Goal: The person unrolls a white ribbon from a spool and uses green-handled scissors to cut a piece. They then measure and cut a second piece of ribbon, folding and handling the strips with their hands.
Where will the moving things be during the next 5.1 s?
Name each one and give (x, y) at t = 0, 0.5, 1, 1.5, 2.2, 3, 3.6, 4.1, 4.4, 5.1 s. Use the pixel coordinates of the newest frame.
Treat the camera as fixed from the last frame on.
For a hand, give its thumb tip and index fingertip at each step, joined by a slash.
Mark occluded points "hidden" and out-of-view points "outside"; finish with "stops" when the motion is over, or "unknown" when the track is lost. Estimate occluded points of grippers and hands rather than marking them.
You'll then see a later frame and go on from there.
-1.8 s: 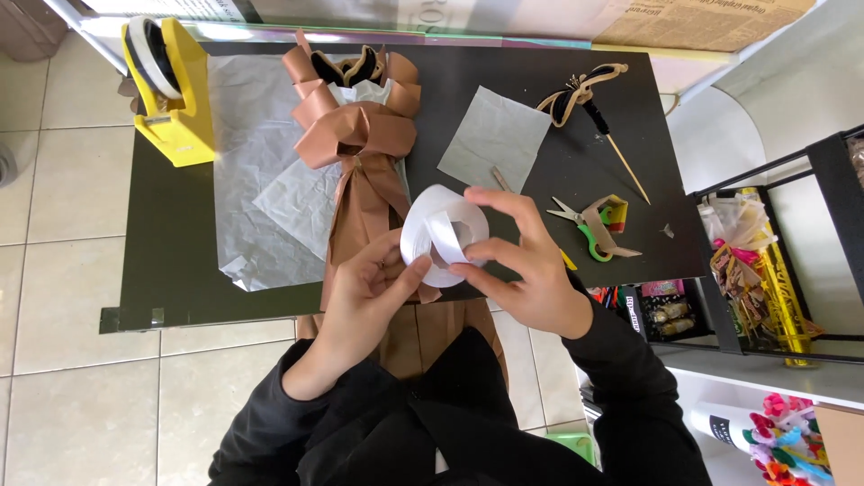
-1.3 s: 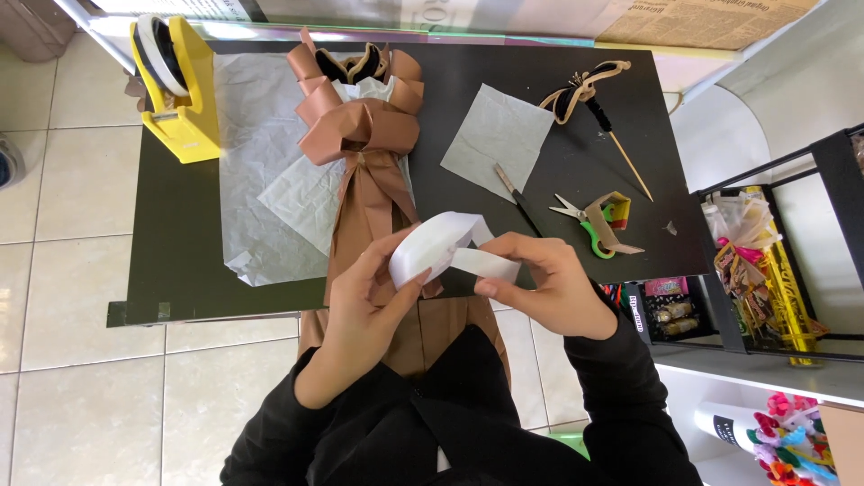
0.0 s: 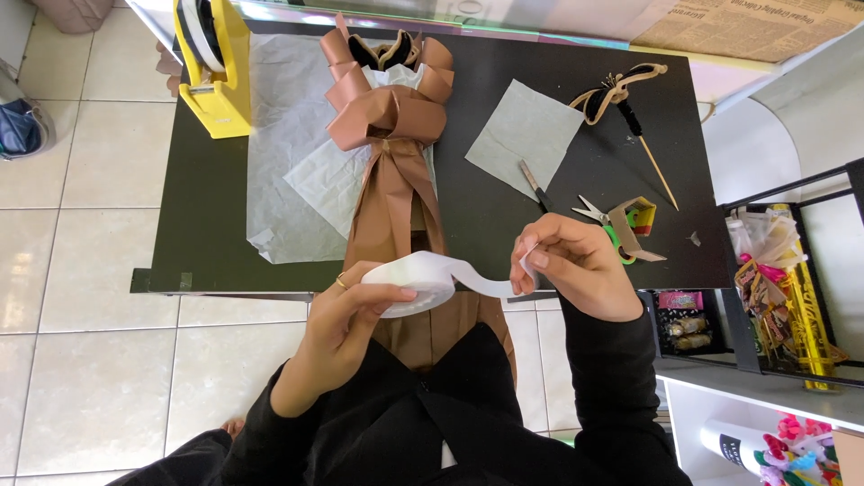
white ribbon spool: (409, 283) (402, 301) (392, 303) (374, 304) (309, 287) (257, 241) stops
left hand: (380, 297)/(410, 297) (376, 307)/(401, 308) (366, 304)/(391, 306) (342, 305)/(365, 300) (266, 266)/(289, 255) (293, 220)/(295, 197) (412, 247)/(411, 228) (386, 221)/(396, 222) (384, 226)/(391, 226) (378, 233)/(387, 240)
right hand: (531, 257)/(520, 256) (534, 257)/(524, 261) (535, 253)/(529, 258) (537, 249)/(532, 247) (524, 246)/(519, 247) (418, 222)/(409, 202) (421, 221)/(411, 206) (417, 210)/(402, 200) (403, 220)/(410, 189) (409, 243)/(400, 234)

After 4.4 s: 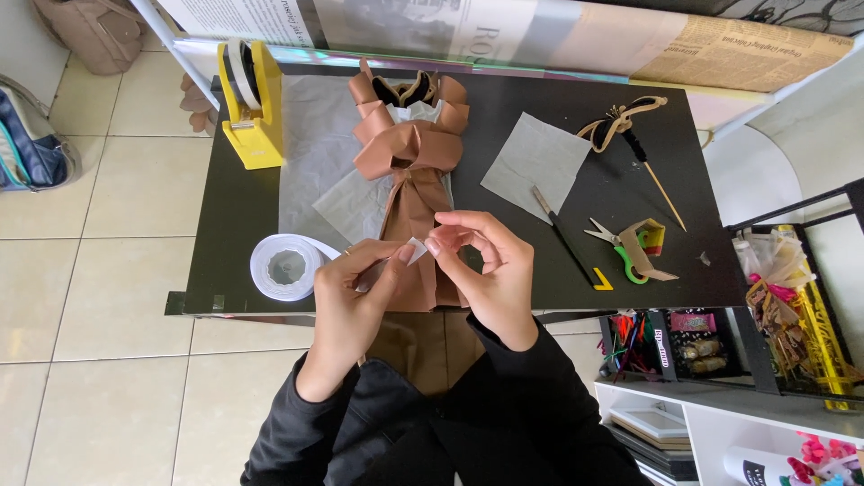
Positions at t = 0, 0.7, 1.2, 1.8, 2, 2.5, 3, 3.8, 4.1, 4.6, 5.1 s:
green-handled scissors: (621, 248) (621, 248) (621, 248) (621, 248) (621, 248) (626, 239) (630, 240) (638, 238) (640, 239) (638, 240) (626, 239)
brown tape roll with yellow-red core: (644, 244) (644, 244) (644, 244) (644, 244) (644, 244) (640, 205) (656, 214) (679, 215) stops
left hand: (410, 249)/(416, 249) (404, 255)/(412, 262) (405, 259)/(415, 268) (391, 274)/(409, 266) (387, 272)/(400, 270) (371, 287)/(386, 286) (376, 294)/(394, 293) (389, 282)/(397, 280) (389, 283)/(400, 267) (392, 281)/(405, 269) (393, 280)/(399, 279)
right hand: (428, 243)/(435, 214) (434, 264)/(427, 255) (433, 265)/(428, 259) (525, 239)/(522, 236) (629, 262)/(626, 265) (651, 245)/(648, 231) (654, 262)/(651, 242) (644, 262)/(660, 236) (647, 269)/(663, 258) (646, 267)/(665, 251) (638, 266)/(648, 254)

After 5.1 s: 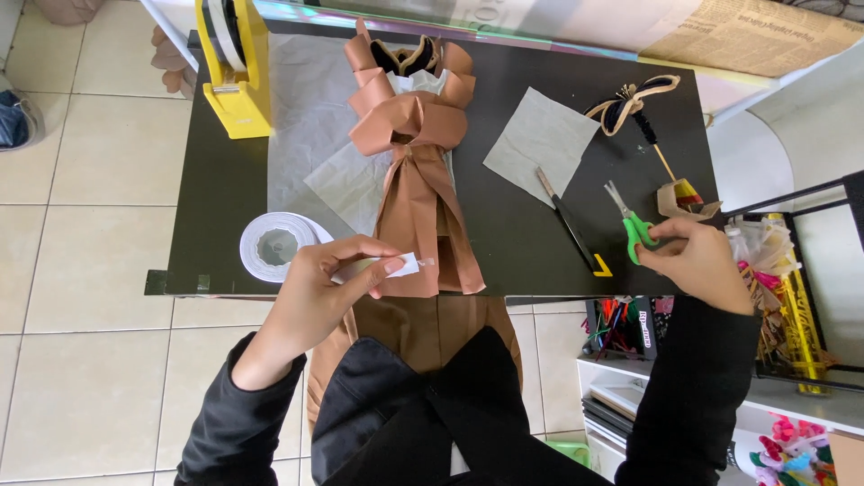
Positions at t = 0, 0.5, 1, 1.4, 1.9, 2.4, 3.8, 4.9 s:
green-handled scissors: (632, 227) (441, 358) (414, 354) (411, 352) (415, 350) (417, 349) (421, 349) (591, 323)
left hand: (393, 265)/(399, 264) (387, 303)/(388, 296) (381, 320)/(384, 317) (379, 317)/(381, 317) (380, 316)/(382, 316) (381, 317)/(384, 317) (379, 316)/(381, 321) (361, 308)/(364, 304)
right hand: (637, 253)/(648, 241) (451, 420)/(439, 364) (424, 408)/(424, 356) (422, 407)/(422, 356) (424, 406)/(427, 355) (425, 405)/(426, 357) (424, 402)/(428, 362) (522, 367)/(518, 306)

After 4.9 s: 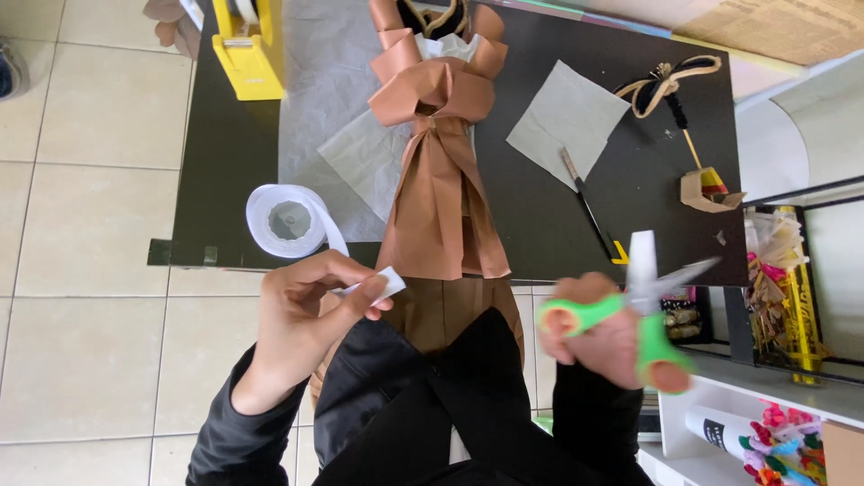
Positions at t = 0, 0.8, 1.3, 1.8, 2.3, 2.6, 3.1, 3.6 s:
green-handled scissors: (632, 313) (551, 240) stops
small clear tape scrap: hidden hidden (536, 218) (642, 201) (650, 194) (647, 194) (654, 202) (654, 202)
left hand: (390, 287)/(392, 283) (367, 249)/(365, 252) (355, 251)/(356, 252) (344, 240)/(344, 247) (345, 240)/(342, 244) (345, 245)/(344, 248) (357, 221)/(364, 211) (420, 312)/(429, 259)
right hand: (554, 355)/(548, 291) (560, 264)/(578, 258) (539, 220)/(538, 226) (655, 204)/(638, 202) (649, 207)/(646, 196) (640, 217)/(648, 192) (659, 220)/(658, 216) (349, 323)/(354, 290)

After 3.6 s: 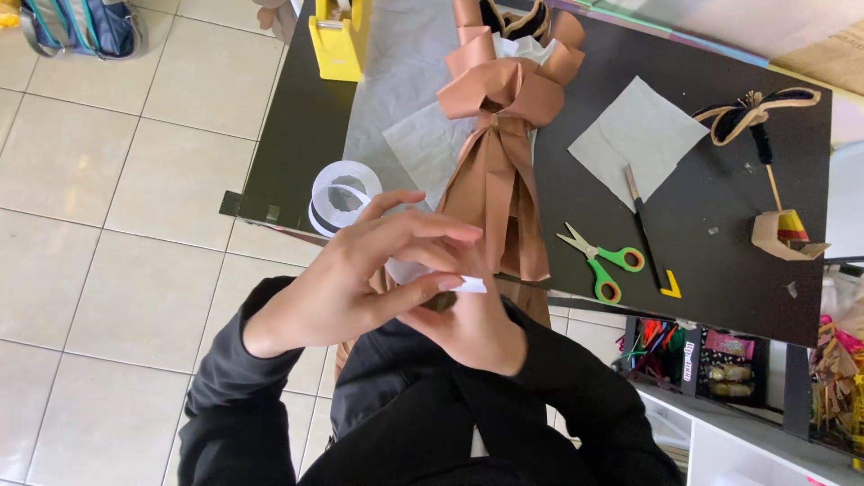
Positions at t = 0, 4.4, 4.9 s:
white ribbon spool: (346, 197) (293, 109) (301, 111)
left hand: (456, 287)/(474, 236) (309, 85)/(310, 86) (351, 94)/(345, 84)

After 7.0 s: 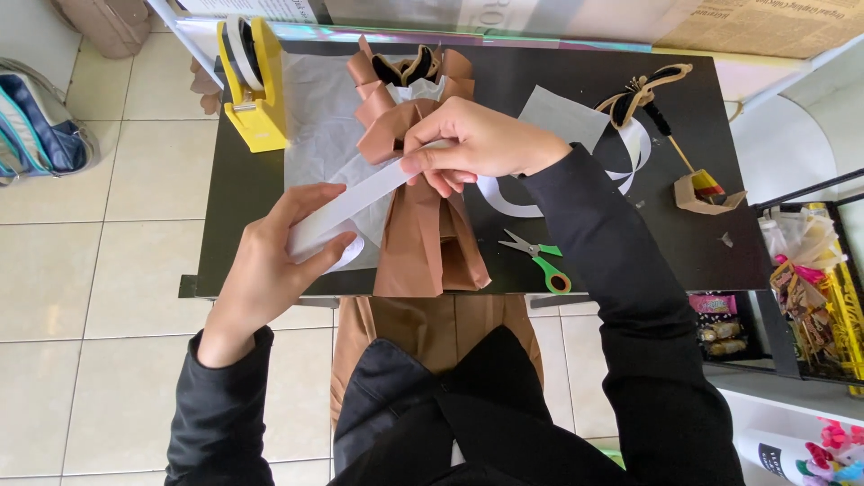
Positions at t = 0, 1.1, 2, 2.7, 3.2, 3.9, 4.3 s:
white ribbon spool: (328, 243) (414, 188) (578, 243) (572, 226) (517, 321) (231, 243) (257, 226)
green-handled scissors: (537, 257) (541, 250) (605, 285) (659, 239) stops
cut white ribbon strip: hidden hidden hidden (673, 152) (634, 210) (555, 310) (502, 377)
left hand: (351, 243)/(342, 192) (441, 193)/(447, 130) (584, 253)/(629, 208) (578, 238)/(632, 186) (489, 346)/(587, 299) (219, 230)/(224, 203) (259, 214)/(249, 211)
right hand: (404, 165)/(406, 186) (560, 271)/(570, 247) (601, 311)/(602, 293) (660, 261)/(684, 244) (627, 348)/(638, 325) (614, 397)/(609, 395) (565, 458)/(551, 438)

